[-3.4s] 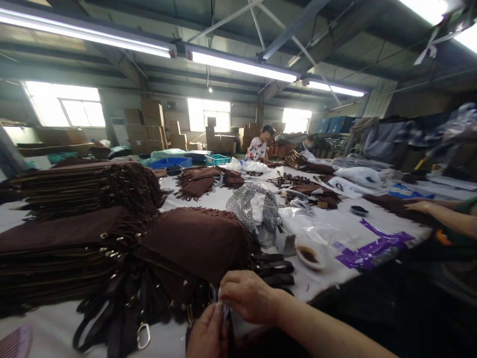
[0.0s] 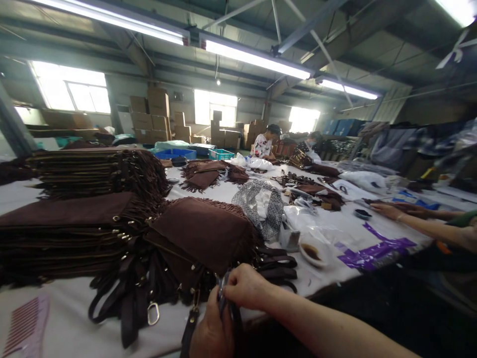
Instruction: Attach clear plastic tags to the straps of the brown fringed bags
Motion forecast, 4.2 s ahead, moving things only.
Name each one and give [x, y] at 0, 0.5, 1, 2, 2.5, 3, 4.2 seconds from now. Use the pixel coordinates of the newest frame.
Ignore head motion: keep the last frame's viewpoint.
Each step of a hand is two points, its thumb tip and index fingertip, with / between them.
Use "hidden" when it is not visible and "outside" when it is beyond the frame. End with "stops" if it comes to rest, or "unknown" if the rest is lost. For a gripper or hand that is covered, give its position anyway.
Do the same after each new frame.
clear plastic tag: [222, 291] [229, 284] [233, 289] [234, 287] [238, 286] [234, 291] [238, 288]
brown bag strap with clasp: [234, 320] [234, 323] [236, 326] [239, 327] [241, 328] [241, 331] [244, 325]
left hand: [226, 307]/[219, 291] [228, 298]/[230, 295] unknown
right hand: [229, 291]/[229, 301] [237, 300]/[229, 305] [244, 304]/[241, 290] [236, 295]/[235, 308] [242, 300]/[241, 306] [237, 302]/[241, 311] [243, 296]/[244, 310]

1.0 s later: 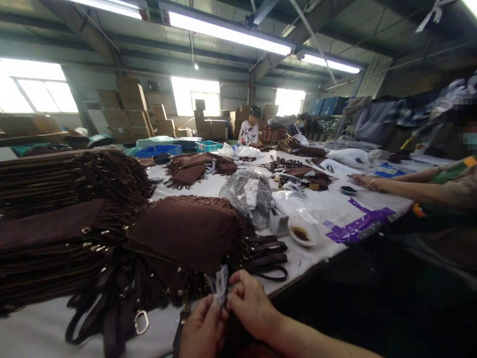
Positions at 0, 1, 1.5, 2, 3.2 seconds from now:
right hand: [232, 299]/[229, 286] [222, 293]/[223, 306] [228, 298]/[229, 303] [223, 301]/[229, 308] [229, 293]/[232, 307]

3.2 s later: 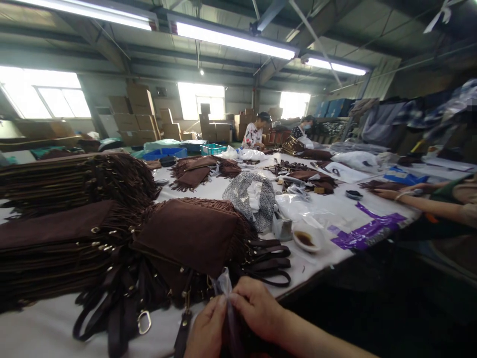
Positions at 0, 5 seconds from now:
brown fringed bag: [192, 235] [210, 222]
left hand: [231, 296]/[234, 301] [198, 216]/[206, 215]
right hand: [230, 296]/[232, 310] [218, 246]/[217, 239]

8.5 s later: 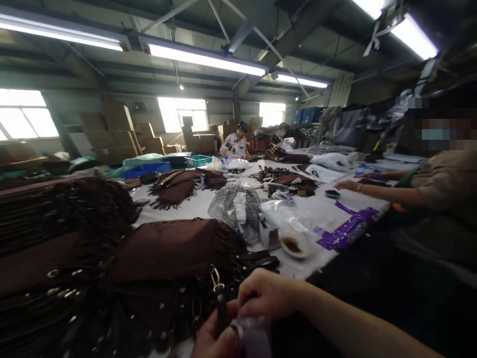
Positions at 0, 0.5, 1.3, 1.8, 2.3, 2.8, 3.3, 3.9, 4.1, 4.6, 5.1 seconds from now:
clear plastic tag: [254, 336] [236, 305] [246, 332] [244, 337] [243, 345] [246, 345] [239, 327] [245, 339] [241, 315] [227, 309] [233, 310]
brown bag strap with clasp: [222, 312] [221, 307] [219, 298] [218, 299] [217, 300] [218, 304] [221, 309] [228, 309] [225, 314] [217, 306] [219, 312]
right hand: [245, 311]/[239, 314] [234, 296]/[238, 308] [245, 331]/[249, 342] [245, 337]/[245, 345] [244, 340]/[245, 348] [244, 339]/[248, 348] [240, 344]/[239, 342] [241, 330]/[253, 350] [234, 299]/[250, 319] [223, 293]/[236, 312] [229, 290]/[231, 308]

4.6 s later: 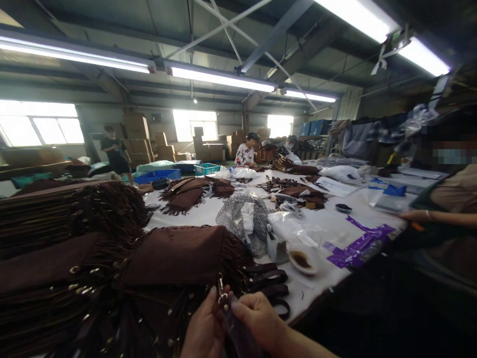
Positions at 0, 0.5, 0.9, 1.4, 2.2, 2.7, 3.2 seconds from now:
clear plastic tag: [236, 320] [241, 322] [237, 307] [229, 303] [223, 305] stops
brown bag strap with clasp: [226, 316] [228, 323] [226, 327] [224, 318] stops
right hand: [232, 303]/[245, 324] [239, 300]/[239, 320] [236, 289]/[237, 311] [222, 277]/[221, 286] [220, 278]/[222, 288] [219, 283]/[216, 284] [216, 268]/[220, 277]

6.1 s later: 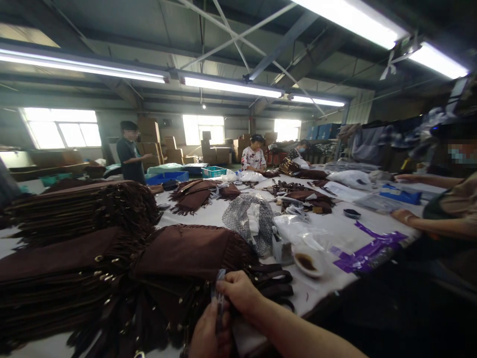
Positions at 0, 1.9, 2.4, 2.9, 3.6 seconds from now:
clear plastic tag: [220, 289] hidden [221, 300] [213, 313] [212, 317]
brown bag strap with clasp: [221, 318] hidden [233, 335] [229, 353] [229, 355]
right hand: [214, 284]/[222, 295] [291, 249]/[288, 252] [253, 304]/[250, 314] [215, 323]/[215, 332] [215, 325]/[215, 334]

